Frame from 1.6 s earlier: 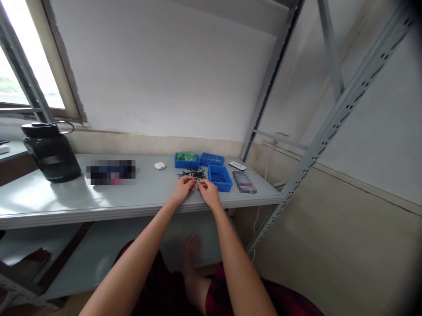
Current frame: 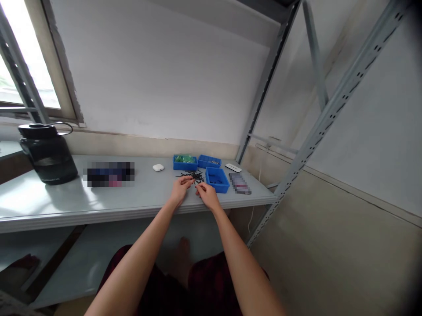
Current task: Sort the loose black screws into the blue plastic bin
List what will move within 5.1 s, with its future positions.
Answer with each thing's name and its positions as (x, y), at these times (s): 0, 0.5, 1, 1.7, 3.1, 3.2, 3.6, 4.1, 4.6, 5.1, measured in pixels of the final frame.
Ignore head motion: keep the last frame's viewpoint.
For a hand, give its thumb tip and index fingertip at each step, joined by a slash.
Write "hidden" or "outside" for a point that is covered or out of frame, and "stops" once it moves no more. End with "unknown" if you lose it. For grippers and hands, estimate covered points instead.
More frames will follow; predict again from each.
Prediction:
left hand: (195, 181)/(193, 179) (196, 185)/(195, 184) (199, 184)/(198, 187) (196, 180)/(196, 182) stops
right hand: (197, 186)/(195, 190) (197, 186)/(194, 182) (199, 186)/(196, 186) (195, 185)/(196, 187) (198, 178)/(199, 181) (198, 178)/(199, 181) (195, 180)/(195, 182) (197, 179)/(196, 180) stops

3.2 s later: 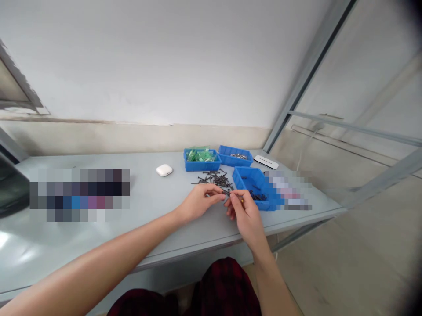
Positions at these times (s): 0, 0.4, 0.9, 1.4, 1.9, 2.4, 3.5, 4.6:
black screw: (227, 193) (225, 193) (227, 192) (227, 192) (227, 193) (226, 195) (237, 199) hidden
left hand: (225, 196)/(224, 197) (225, 192)/(223, 195) (225, 195)/(225, 196) (225, 193)/(224, 194) (223, 193)/(223, 199) (226, 193)/(223, 195) (210, 181)/(212, 182) (209, 180)/(210, 182)
right hand: (232, 194)/(230, 195) (226, 197)/(223, 197) (230, 195)/(224, 192) (232, 194)/(228, 194) (233, 194)/(229, 193) (224, 199)/(223, 198) (237, 202)/(235, 202) (214, 193)/(210, 184)

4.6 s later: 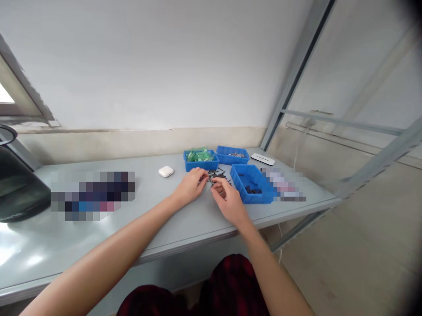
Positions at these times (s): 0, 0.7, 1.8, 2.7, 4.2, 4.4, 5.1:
black screw: (208, 176) (216, 182) stops
left hand: (208, 178)/(209, 180) (213, 181)/(218, 180) (212, 181)/(213, 181) (216, 181)/(216, 181) (216, 184)/(217, 185) (214, 182)/(215, 182) (214, 186)/(214, 185)
right hand: (213, 189)/(209, 181) (215, 187)/(214, 182) (217, 184)/(216, 187) (217, 186)/(215, 190) (219, 184)/(216, 184) (218, 185)/(217, 185) (215, 189)/(210, 182)

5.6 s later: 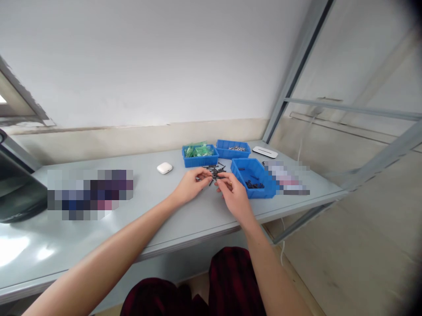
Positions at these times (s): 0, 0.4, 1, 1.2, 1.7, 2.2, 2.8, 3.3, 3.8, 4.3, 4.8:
right hand: (219, 181)/(217, 176) (217, 182)/(214, 183) (217, 180)/(215, 180) (217, 180)/(215, 180) (219, 179)/(217, 179) (218, 180)/(216, 180) (217, 181)/(216, 178) (213, 185)/(214, 186) (214, 182)/(213, 181) (216, 182)/(213, 185) (215, 183)/(213, 180)

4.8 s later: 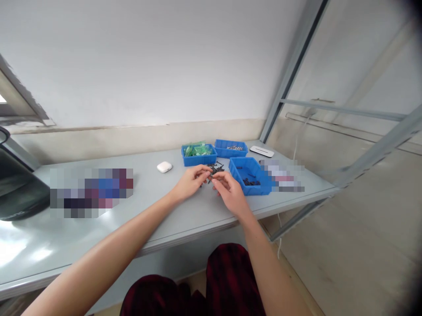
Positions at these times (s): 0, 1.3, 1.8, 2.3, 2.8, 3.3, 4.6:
left hand: (210, 173)/(213, 173) (204, 182)/(207, 180) (203, 181)/(205, 180) (203, 188)/(202, 189) (214, 176)/(213, 179) (213, 176)/(211, 178) (207, 181)/(208, 178)
right hand: (214, 181)/(212, 178) (218, 175)/(240, 160) (219, 176)/(241, 159) (214, 181)/(212, 174) (215, 178)/(214, 173) (215, 180)/(212, 182) (214, 180)/(209, 179)

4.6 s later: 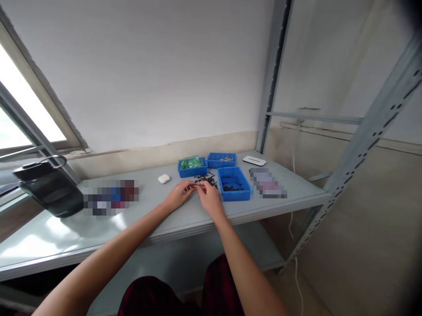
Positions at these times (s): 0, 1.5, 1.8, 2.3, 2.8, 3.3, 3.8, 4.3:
left hand: (195, 189)/(197, 186) (193, 189)/(197, 186) (194, 189)/(197, 189) (195, 191)/(199, 190) (196, 186)/(199, 187) (194, 181)/(199, 178) (197, 186)/(201, 180) (197, 187)/(199, 189)

